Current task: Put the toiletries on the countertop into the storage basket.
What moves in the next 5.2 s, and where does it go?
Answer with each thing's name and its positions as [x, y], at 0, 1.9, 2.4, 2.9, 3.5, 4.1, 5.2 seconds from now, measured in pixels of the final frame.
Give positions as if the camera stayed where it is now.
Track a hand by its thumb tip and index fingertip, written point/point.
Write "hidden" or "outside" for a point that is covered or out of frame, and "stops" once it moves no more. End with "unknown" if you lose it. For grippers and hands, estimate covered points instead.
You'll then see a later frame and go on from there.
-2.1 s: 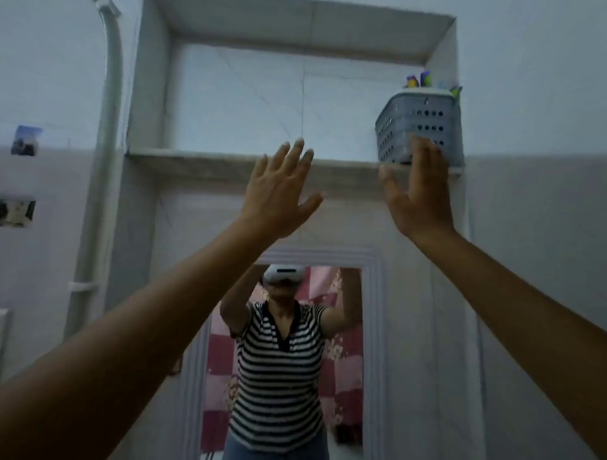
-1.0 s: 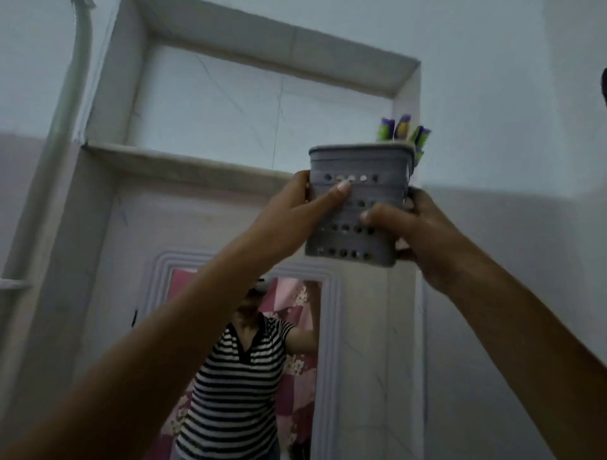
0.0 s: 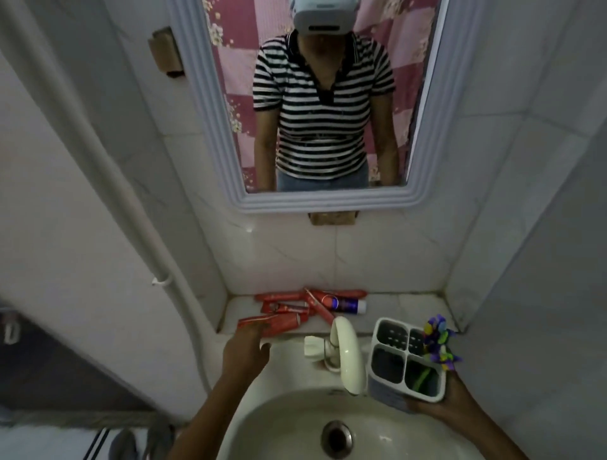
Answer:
gray perforated storage basket: [406, 368] [397, 355] stops
large red toothpaste tube: [273, 324] [387, 318] [392, 313] [389, 316] stops
red and purple toothpaste tube: [339, 304] [348, 304] [387, 330] [382, 356] [378, 358] [379, 357] hidden
slim red toothbrush case: [320, 307] [320, 307] hidden hidden [330, 314] [358, 266] hidden
left hand: [268, 346]/[266, 326] [345, 314]/[352, 295] [380, 331]/[379, 310] [380, 308]/[371, 308] [337, 319]/[326, 301] [345, 265]/[351, 255] [291, 314]/[292, 315]
right hand: [409, 406]/[411, 381] [402, 388]/[414, 339] [398, 392]/[415, 339] [405, 394]/[401, 350] [398, 389]/[413, 339] [398, 389]/[412, 338] [401, 398]/[416, 342]

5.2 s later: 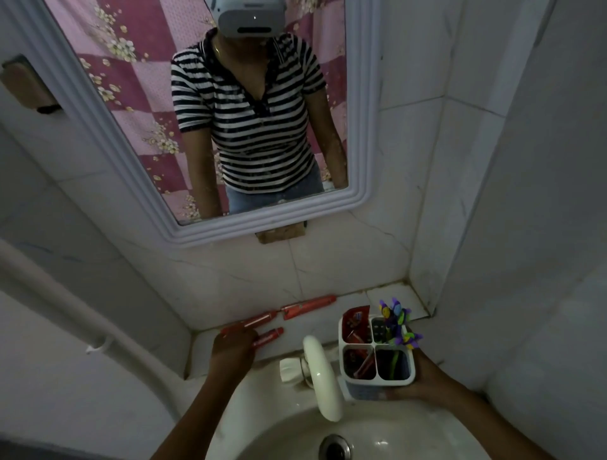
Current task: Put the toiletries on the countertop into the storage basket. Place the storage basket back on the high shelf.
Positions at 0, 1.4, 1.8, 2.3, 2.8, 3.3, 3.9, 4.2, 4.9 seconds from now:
gray perforated storage basket: [377, 358] [375, 357] [375, 357] [373, 357] [372, 357] [372, 356] [376, 355] [378, 286] hidden
large red toothpaste tube: [356, 324] [355, 325] [354, 331] [353, 324] [353, 325] [357, 317] [358, 314] [355, 226] hidden
slim red toothbrush case: [250, 322] [258, 330] [344, 311] [391, 371] [391, 372] [391, 371] [395, 366] [403, 284] hidden
slim red toothbrush case: [309, 306] [309, 306] [309, 306] [309, 306] [312, 313] [347, 311] [354, 320] hidden hidden
left hand: [261, 341]/[262, 341] [252, 338]/[254, 323] [335, 319]/[332, 304] [324, 285]/[327, 284] [297, 321]/[300, 312] [346, 302]/[348, 296] [354, 321]/[340, 307] [344, 266]/[353, 250] unknown
right hand: [386, 402]/[391, 338] [379, 395]/[383, 338] [380, 398]/[386, 337] [387, 395]/[390, 336] [385, 396]/[391, 331] [383, 395]/[391, 329] [389, 394]/[370, 352] [370, 314]/[391, 245] unknown

